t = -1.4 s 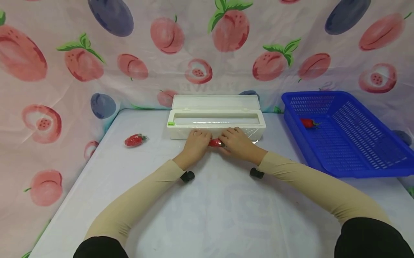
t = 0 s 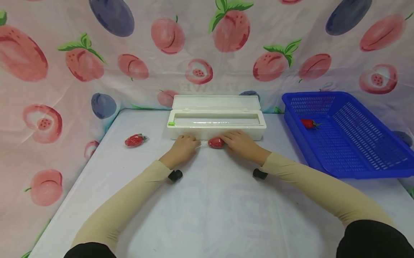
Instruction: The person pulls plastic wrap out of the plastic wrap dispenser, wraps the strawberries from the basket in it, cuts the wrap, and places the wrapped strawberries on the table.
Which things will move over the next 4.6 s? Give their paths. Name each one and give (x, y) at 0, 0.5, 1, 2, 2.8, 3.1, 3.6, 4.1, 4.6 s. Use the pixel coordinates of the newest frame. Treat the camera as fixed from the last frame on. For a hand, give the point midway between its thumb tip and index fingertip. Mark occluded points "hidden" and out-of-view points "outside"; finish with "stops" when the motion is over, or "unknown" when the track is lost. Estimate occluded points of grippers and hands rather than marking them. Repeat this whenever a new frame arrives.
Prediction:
sheet of clear plastic wrap: (211, 140) (207, 142) (192, 144) stops
left hand: (199, 148) (195, 146) (172, 131) (178, 126) (176, 128) (177, 128) (177, 128) (180, 125) (181, 127)
right hand: (224, 143) (226, 141) (211, 131) (174, 126) (179, 126) (185, 126) (188, 124) (190, 124) (194, 124)

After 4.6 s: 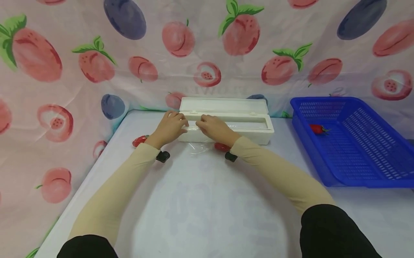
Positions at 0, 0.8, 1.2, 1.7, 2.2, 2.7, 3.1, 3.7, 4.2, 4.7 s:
red strawberry with green leaves: (222, 147) (222, 147) (222, 147) (222, 147) (222, 147) (222, 147) (222, 147) (225, 145) (225, 147) (225, 159)
sheet of clear plastic wrap: (206, 147) (206, 147) (206, 147) (206, 147) (206, 147) (206, 147) (206, 147) (225, 142) (225, 143) (226, 150)
left hand: (188, 129) (189, 129) (188, 129) (188, 129) (188, 129) (188, 129) (189, 124) (219, 142) (220, 144) (219, 158)
right hand: (201, 127) (232, 129) (249, 129) (259, 129) (267, 129) (267, 128) (262, 128) (234, 145) (234, 145) (233, 160)

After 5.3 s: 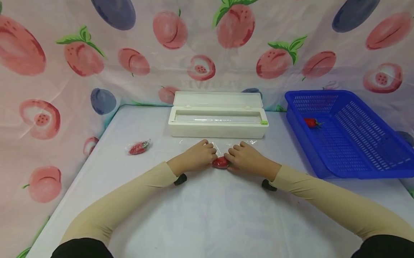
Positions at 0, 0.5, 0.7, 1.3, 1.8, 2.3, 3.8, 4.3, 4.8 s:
red strawberry with green leaves: (221, 163) (221, 163) (221, 163) (222, 159) (222, 158) (222, 156) stops
left hand: (214, 161) (215, 163) (216, 162) (217, 158) (219, 156) (217, 157) stops
right hand: (228, 162) (227, 164) (227, 163) (227, 158) (228, 156) (226, 155) stops

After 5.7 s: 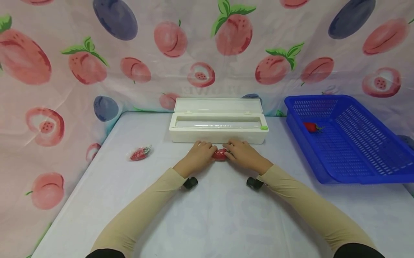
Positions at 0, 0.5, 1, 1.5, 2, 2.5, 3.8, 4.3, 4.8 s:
red strawberry with green leaves: (221, 155) (221, 155) (221, 152) (218, 150) (219, 152) (222, 154) (224, 147) (222, 146) (220, 147)
left hand: (217, 155) (217, 155) (216, 155) (211, 153) (215, 153) (219, 155) (217, 154) (219, 146) (222, 149)

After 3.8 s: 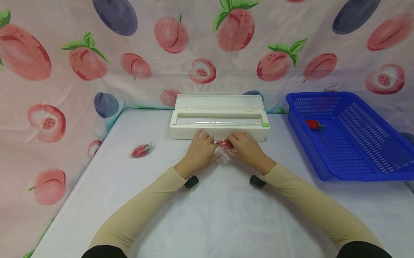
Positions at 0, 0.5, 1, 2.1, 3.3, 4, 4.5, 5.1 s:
red strawberry with green leaves: (224, 145) (223, 143) (221, 144) (222, 145) (210, 143) (173, 146) (154, 150) (147, 147)
plastic-wrapped strawberry: (140, 150) (140, 150) (140, 150) (140, 150) (140, 150) (142, 149) (137, 141) (136, 140)
sheet of clear plastic wrap: (223, 149) (222, 146) (221, 145) (222, 146) (211, 143) (175, 146) (155, 150) (147, 147)
left hand: (218, 151) (220, 143) (223, 146) (222, 148) (202, 145) (144, 149) (138, 138) (138, 139)
right hand: (228, 145) (223, 145) (225, 146) (229, 143) (216, 143) (178, 146) (160, 148) (153, 145)

